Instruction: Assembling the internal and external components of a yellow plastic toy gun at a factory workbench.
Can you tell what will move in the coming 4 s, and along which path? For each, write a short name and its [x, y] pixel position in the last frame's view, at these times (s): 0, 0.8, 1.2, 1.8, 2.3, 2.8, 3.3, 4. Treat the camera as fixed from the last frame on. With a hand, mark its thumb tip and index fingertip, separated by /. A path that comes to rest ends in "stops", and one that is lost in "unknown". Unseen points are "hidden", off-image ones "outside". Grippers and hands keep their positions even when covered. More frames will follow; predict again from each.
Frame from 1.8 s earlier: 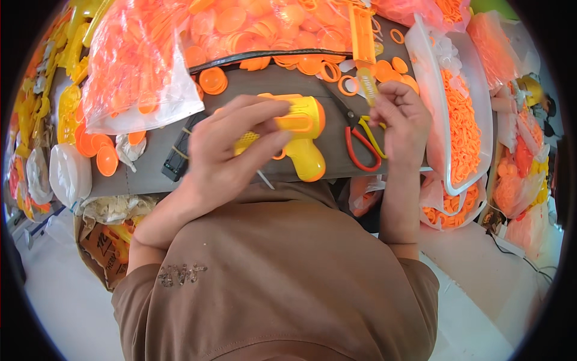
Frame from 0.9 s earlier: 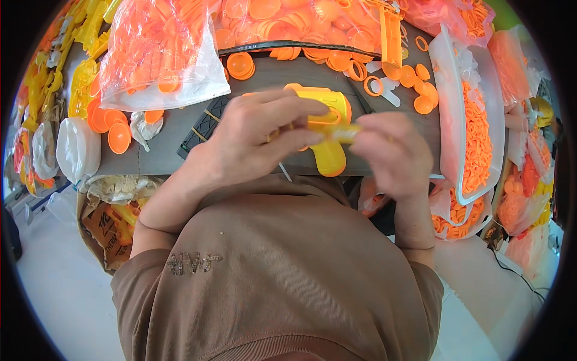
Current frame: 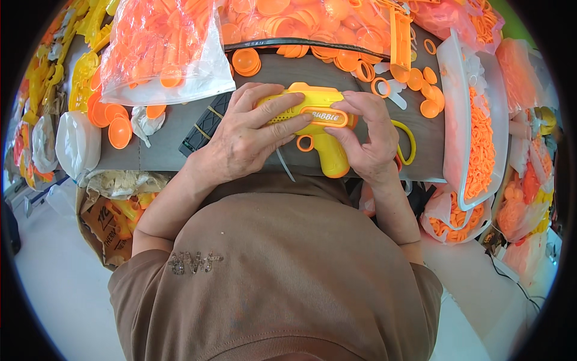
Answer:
assembled yellow toy bubble gun: [316, 117] [315, 115] [315, 116] [321, 143] [164, 212] hidden hidden hidden
yellow logo sticker: [325, 116] [323, 115] [323, 116] [323, 152] hidden hidden hidden hidden
yellow gun half shell: hidden hidden hidden hidden hidden hidden [93, 64] [317, 102]
left hand: [285, 139]/[310, 119] [281, 136]/[309, 118] [278, 138]/[310, 120] [300, 174]/[313, 92] [173, 229]/[159, 181] [94, 162]/[91, 153] [83, 87]/[82, 65] [289, 120]/[293, 93]
right hand: [331, 123]/[346, 94] [337, 111]/[342, 97] [338, 113]/[341, 98] [339, 154]/[348, 98] [196, 213]/[161, 173] [254, 167]/[234, 139] [270, 162]/[262, 137] [412, 6]/outside

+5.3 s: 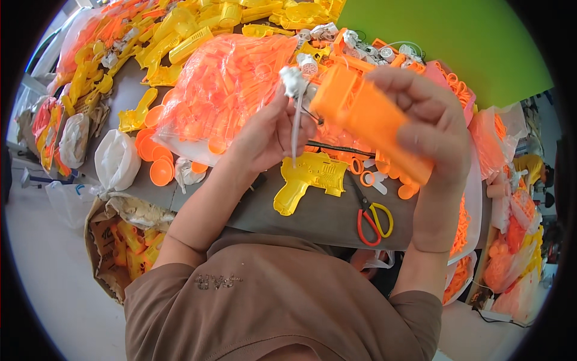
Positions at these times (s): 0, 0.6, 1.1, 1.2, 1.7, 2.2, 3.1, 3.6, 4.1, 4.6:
orange battery holder: [371, 119] [376, 140] [334, 132] [334, 132] [335, 65] [336, 85] [336, 116] stops
white bubble motor with tube: [294, 84] [292, 104] [314, 69] [315, 62] outside [341, 56] [324, 153] [324, 158] [327, 156] [329, 157]
left hand: [277, 85]/[311, 104] [281, 82]/[307, 90] [298, 51]/[319, 60] [313, 58]/[324, 59] outside [342, 69]/[336, 55] [321, 168]/[310, 164] [321, 168]/[312, 169] [325, 169]/[313, 168] [328, 169]/[315, 168]
right hand: [416, 148]/[371, 84] [385, 150]/[375, 130] [344, 85]/[336, 84] [344, 78]/[338, 77] outside [363, 79]/[358, 75] [330, 175]/[330, 180] [329, 178]/[334, 185] [330, 175]/[334, 181] [335, 175]/[339, 183]

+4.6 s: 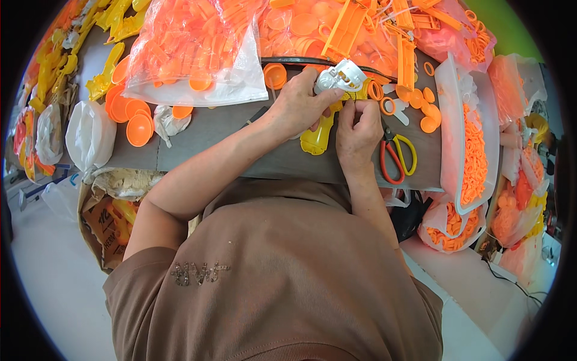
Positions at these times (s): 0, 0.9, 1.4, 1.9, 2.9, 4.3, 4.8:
orange battery holder: [346, 30] [346, 30] [346, 30] [346, 30] [346, 30] [325, 67] [286, 111]
white bubble motor with tube: [341, 79] [347, 79] [347, 78] [347, 81] [362, 89] [372, 89] [362, 91]
left hand: [341, 93]/[324, 93] [347, 96]/[328, 96] [347, 95]/[328, 95] [348, 97]/[331, 98] [352, 98]/[337, 85] [308, 76]/[323, 61] [311, 121]/[304, 85]
right hand: [349, 100]/[355, 110] [353, 98]/[358, 108] [355, 99]/[359, 109] [352, 102]/[357, 103] [360, 122]/[364, 105] [396, 94]/[386, 77] [379, 100]/[378, 85]

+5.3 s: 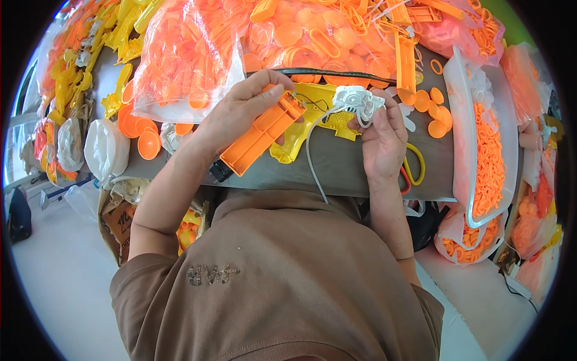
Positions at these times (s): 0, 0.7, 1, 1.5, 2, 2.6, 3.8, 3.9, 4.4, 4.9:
orange battery holder: [262, 134] [266, 137] [269, 140] [281, 126] [296, 123] [294, 137] hidden hidden [267, 162] [267, 162]
white bubble motor with tube: [357, 102] [352, 103] [352, 105] [353, 104] [356, 108] [355, 106] [341, 103] [338, 102] [353, 119] [331, 119]
left hand: [287, 97]/[290, 87] [287, 113]/[303, 88] [288, 111]/[303, 96] [294, 102]/[300, 86] [309, 102]/[315, 86] [306, 111]/[314, 90] [319, 122]/[318, 120] [320, 129]/[322, 125] [327, 120]/[342, 109] [309, 118]/[331, 94]
right hand: [381, 110]/[375, 92] [370, 115]/[371, 96] [371, 115]/[371, 96] [375, 115]/[372, 96] [378, 118]/[372, 99] [375, 117]/[370, 103] [340, 110]/[347, 97] [339, 107]/[347, 95] [335, 113]/[346, 95] [334, 157]/[346, 105]

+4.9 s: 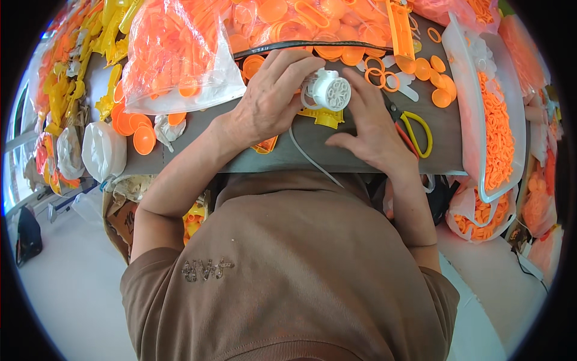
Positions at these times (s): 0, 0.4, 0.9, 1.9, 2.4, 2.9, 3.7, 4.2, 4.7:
yellow gun half shell: [320, 114] [326, 86] [309, 86] [302, 90] [319, 98] [313, 93] [293, 85] stops
orange battery holder: [265, 143] [280, 121] [277, 124] [274, 127] [286, 137] [287, 125] [290, 107] [289, 95] [289, 95]
white bubble motor with tube: [326, 90] [297, 60] [300, 57] [306, 56] [332, 69] [324, 70] stops
red and yellow handled scissors: [405, 125] [405, 125] [405, 125] [405, 125] [405, 125] [405, 125] [405, 125] [405, 125] [404, 158]
left hand: [304, 92]/[323, 64] [296, 83]/[299, 48] [292, 80]/[295, 46] [291, 84]/[296, 48] [312, 91]/[322, 56] [302, 91]/[306, 64] [301, 127]/[306, 80] [334, 186]/[341, 181] [335, 184]/[336, 192]
right hand: [335, 132]/[342, 76] [332, 116]/[340, 51] [322, 97]/[332, 34] [309, 100]/[326, 32] [333, 113]/[349, 42] [339, 121]/[350, 86] [341, 164]/[346, 155] [418, 141]/[426, 123] [418, 172]/[425, 146]

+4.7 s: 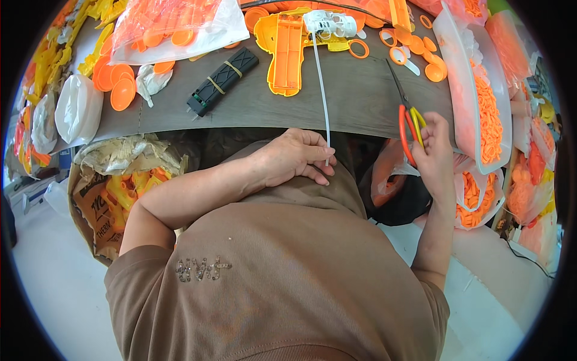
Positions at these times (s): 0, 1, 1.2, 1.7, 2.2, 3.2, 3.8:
red and yellow handled scissors: [408, 117] [353, 161] [355, 161] [352, 161] [395, 112] [424, 85] [424, 85]
left hand: [333, 148]/[333, 158] [331, 152]/[330, 160] [330, 152]/[330, 161] [333, 157]/[331, 165] [111, 98]/[108, 101] [316, 115]/[337, 97] [347, 89]/[351, 79]
right hand: [416, 143]/[422, 117] [343, 180]/[345, 153] [344, 178]/[345, 156] [343, 178]/[348, 157] [406, 127]/[402, 101] [336, 117]/[341, 109] [485, 60]/[484, 60]

